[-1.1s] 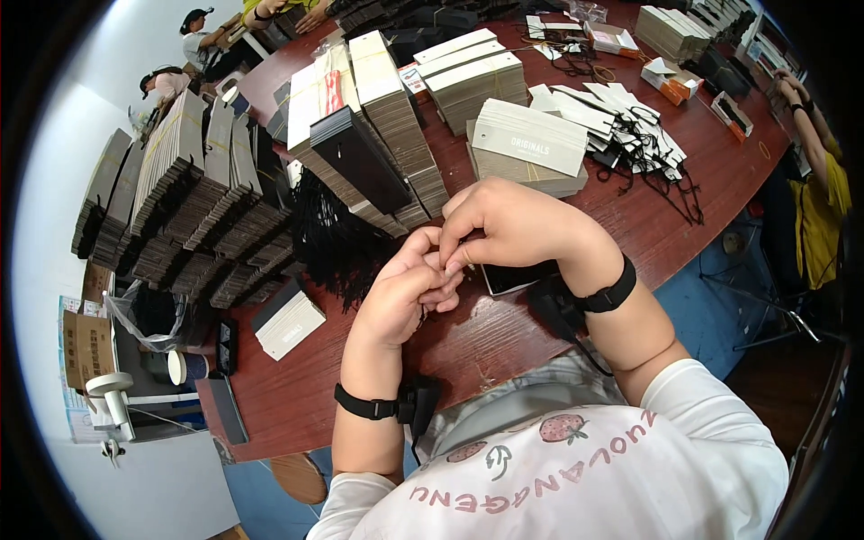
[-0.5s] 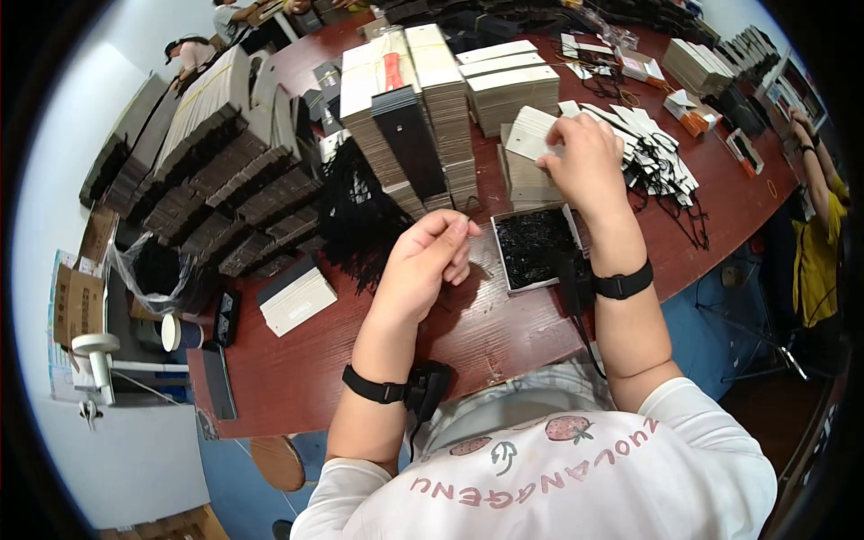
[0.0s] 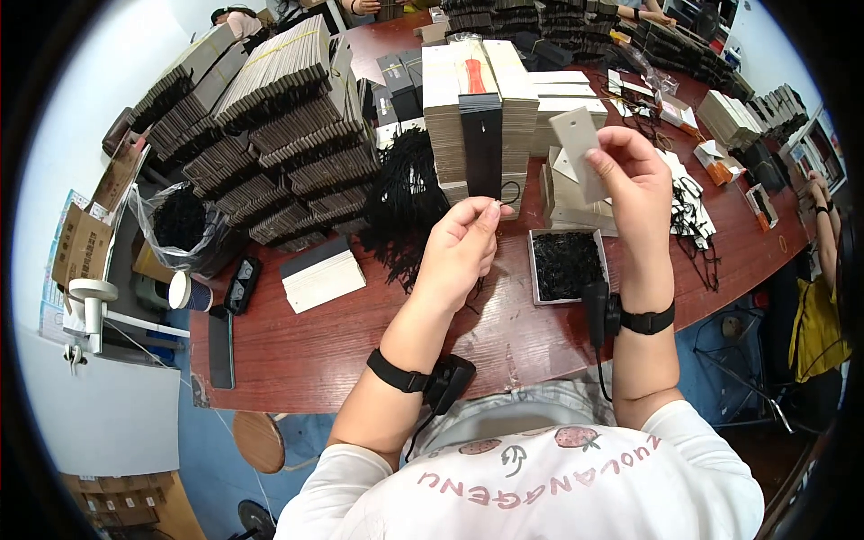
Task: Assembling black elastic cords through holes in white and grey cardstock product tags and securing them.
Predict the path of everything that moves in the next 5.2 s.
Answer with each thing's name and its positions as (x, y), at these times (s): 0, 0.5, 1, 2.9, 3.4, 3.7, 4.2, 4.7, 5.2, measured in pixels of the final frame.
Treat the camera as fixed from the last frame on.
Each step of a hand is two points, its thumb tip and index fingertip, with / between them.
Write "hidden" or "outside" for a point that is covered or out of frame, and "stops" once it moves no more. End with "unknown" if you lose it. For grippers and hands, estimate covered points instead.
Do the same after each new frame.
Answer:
black elastic cord: (505, 197) (502, 195) (461, 166) (459, 206) (490, 209) (501, 208) (473, 216) (493, 205) (480, 211)
white and grey cardstock tag: (581, 151) (491, 147) (490, 148) (494, 160) (516, 192) (551, 204) (518, 248) (523, 241) (523, 233)
left hand: (495, 208)/(508, 217) (492, 207)/(506, 206) (455, 189)/(458, 189) (476, 229)/(481, 230) (487, 232)/(493, 237) (486, 231)/(493, 235) (478, 230)/(473, 198) (488, 225)/(489, 223) (458, 216)/(461, 218)
right hand: (585, 152)/(587, 139) (492, 166)/(500, 167) (489, 183)/(503, 175) (477, 186)/(462, 186) (500, 158)/(487, 151) (542, 153)/(540, 160) (497, 214)/(505, 211) (505, 205)/(509, 206) (506, 193)/(507, 197)

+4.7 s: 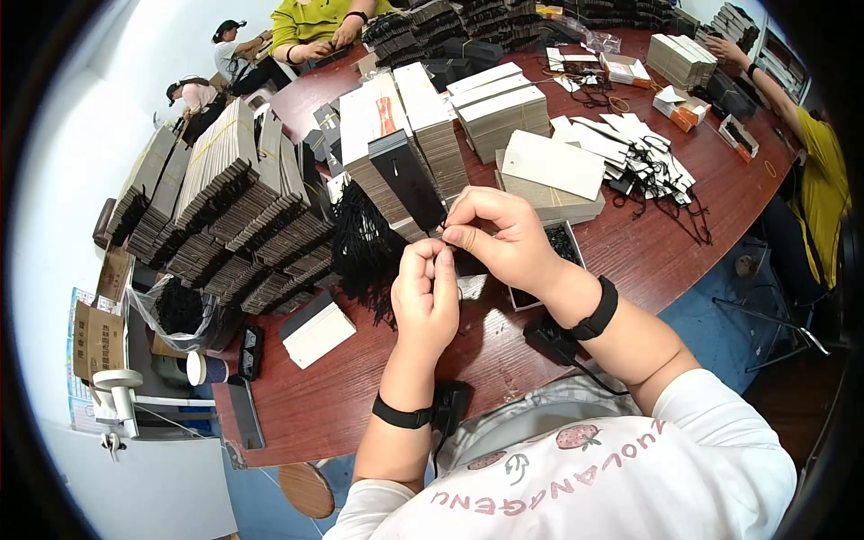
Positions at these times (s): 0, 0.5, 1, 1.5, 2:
black elastic cord: (441, 234) (429, 243) (434, 245) (430, 247) (419, 263)
white and grey cardstock tag: (467, 267) (457, 261) (453, 274) (455, 284) (449, 301)
left hand: (444, 253)/(445, 250) (412, 253)/(416, 253) (400, 261)/(406, 255) (413, 267)/(395, 244) (398, 272)/(372, 253)
right hand: (449, 232)/(454, 231) (448, 220)/(451, 222) (487, 209)/(455, 192) (439, 246)/(412, 216) (436, 269)/(422, 252)

